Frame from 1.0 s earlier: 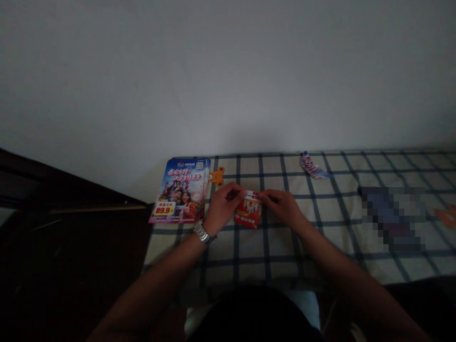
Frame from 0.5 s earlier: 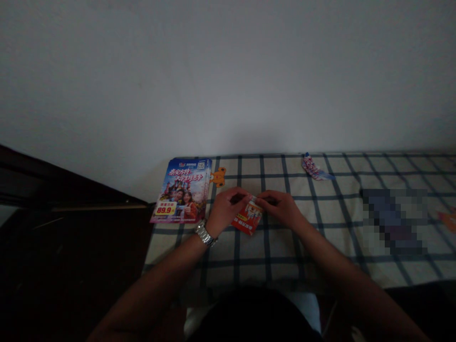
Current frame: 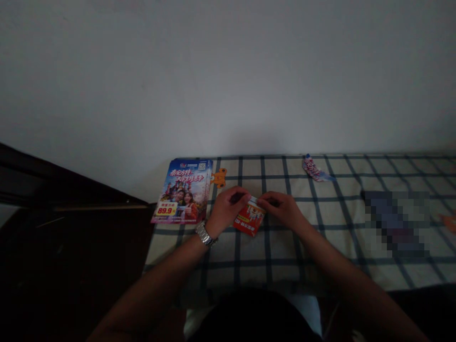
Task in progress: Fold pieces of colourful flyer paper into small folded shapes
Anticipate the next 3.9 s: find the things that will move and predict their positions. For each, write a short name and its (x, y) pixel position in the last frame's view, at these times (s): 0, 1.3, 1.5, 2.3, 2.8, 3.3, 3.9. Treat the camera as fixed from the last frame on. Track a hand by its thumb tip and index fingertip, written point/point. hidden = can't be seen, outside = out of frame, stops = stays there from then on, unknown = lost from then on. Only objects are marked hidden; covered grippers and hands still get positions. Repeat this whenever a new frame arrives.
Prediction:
red and white folded flyer paper: (249, 216) (252, 222) (253, 222) (252, 221) (252, 215) (253, 210) (257, 207)
left hand: (251, 196)/(249, 198) (255, 204)/(255, 205) (256, 205)/(255, 206) (254, 205)/(254, 206) (255, 203)/(254, 203) (252, 201)/(252, 201) (253, 200)/(252, 199)
right hand: (258, 202)/(257, 204) (259, 202)/(258, 203) (259, 202)/(258, 204) (258, 204)/(257, 202) (260, 201)/(260, 202) (263, 196)/(262, 200) (268, 193)/(266, 195)

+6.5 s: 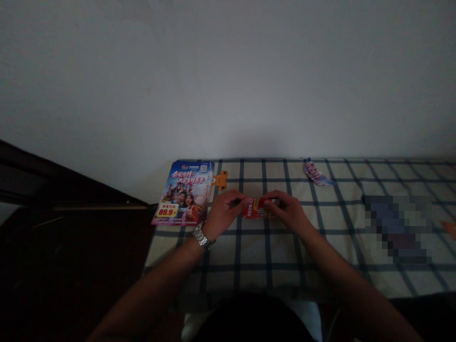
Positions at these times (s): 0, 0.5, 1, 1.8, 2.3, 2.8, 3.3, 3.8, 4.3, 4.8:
red and white folded flyer paper: (258, 207) (257, 197) (257, 192) (255, 194) (254, 194) (253, 191) stops
left hand: (250, 200)/(251, 204) (251, 203)/(254, 201) (250, 209)/(256, 202) (251, 211)/(256, 206) (246, 207)/(255, 203) (255, 213)/(261, 203) (253, 211)/(259, 199) (251, 209)/(254, 201) (254, 206)/(255, 201) (254, 205)/(253, 204)

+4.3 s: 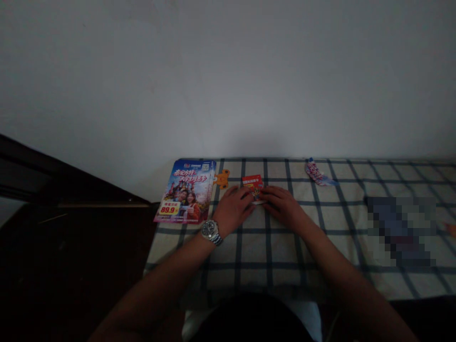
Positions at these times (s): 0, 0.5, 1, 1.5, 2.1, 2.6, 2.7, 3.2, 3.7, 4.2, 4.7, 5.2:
left hand: (255, 206)/(256, 200) (255, 204)/(255, 203) (255, 202)/(255, 200) (247, 202)/(259, 191) (241, 201)/(251, 195) (251, 205)/(253, 197) (251, 205)/(253, 197) (252, 206)/(254, 199) (254, 210)/(258, 203) (255, 214)/(259, 206) stops
right hand: (264, 205)/(258, 198) (266, 202)/(261, 197) (266, 200)/(264, 197) (264, 205)/(261, 201) (264, 205)/(262, 201) (267, 207)/(263, 200) (268, 207)/(263, 200) (269, 202)/(264, 200) (275, 199)/(268, 195) (275, 199)/(272, 197) (268, 190)/(266, 191) (263, 187)/(263, 188)

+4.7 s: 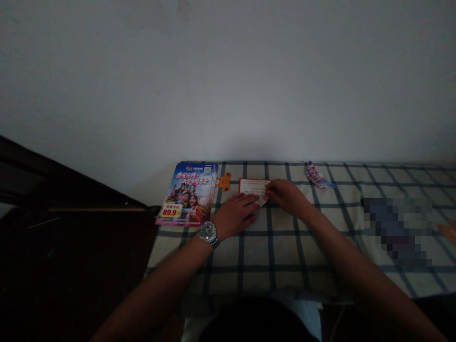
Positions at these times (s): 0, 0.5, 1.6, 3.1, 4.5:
right hand: (268, 193)/(267, 193) (264, 190)/(263, 190) (261, 191)/(262, 188) (265, 203)/(259, 194) (265, 203)/(258, 191)

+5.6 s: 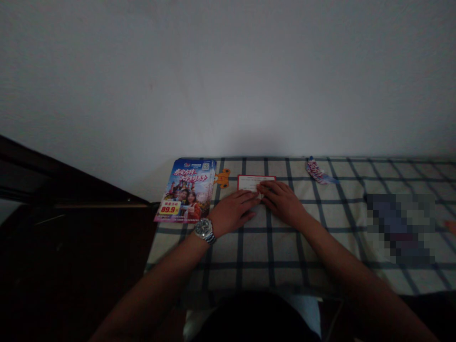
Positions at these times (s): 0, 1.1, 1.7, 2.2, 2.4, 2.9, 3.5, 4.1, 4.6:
right hand: (264, 200)/(257, 188) (265, 200)/(256, 189) (265, 200)/(257, 189) (267, 201)/(263, 199) stops

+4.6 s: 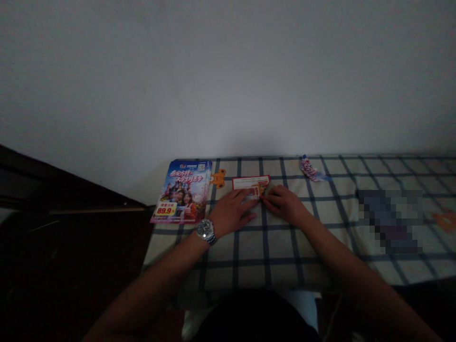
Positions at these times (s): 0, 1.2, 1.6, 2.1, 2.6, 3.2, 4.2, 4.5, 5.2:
left hand: (256, 216)/(259, 202) (255, 217)/(258, 203) (256, 217)/(257, 204) (255, 217)/(258, 204) (255, 217)/(258, 204) (255, 217)/(258, 204) (255, 216)/(258, 204) (254, 214)/(258, 203) (251, 208)/(257, 203)
right hand: (264, 203)/(260, 201) (267, 198)/(263, 196) (268, 196)/(265, 195) (270, 193)/(267, 194) (272, 191)/(268, 190) (274, 191)/(268, 186) (274, 190)/(269, 187) (270, 197)/(263, 189) (264, 207)/(257, 201)

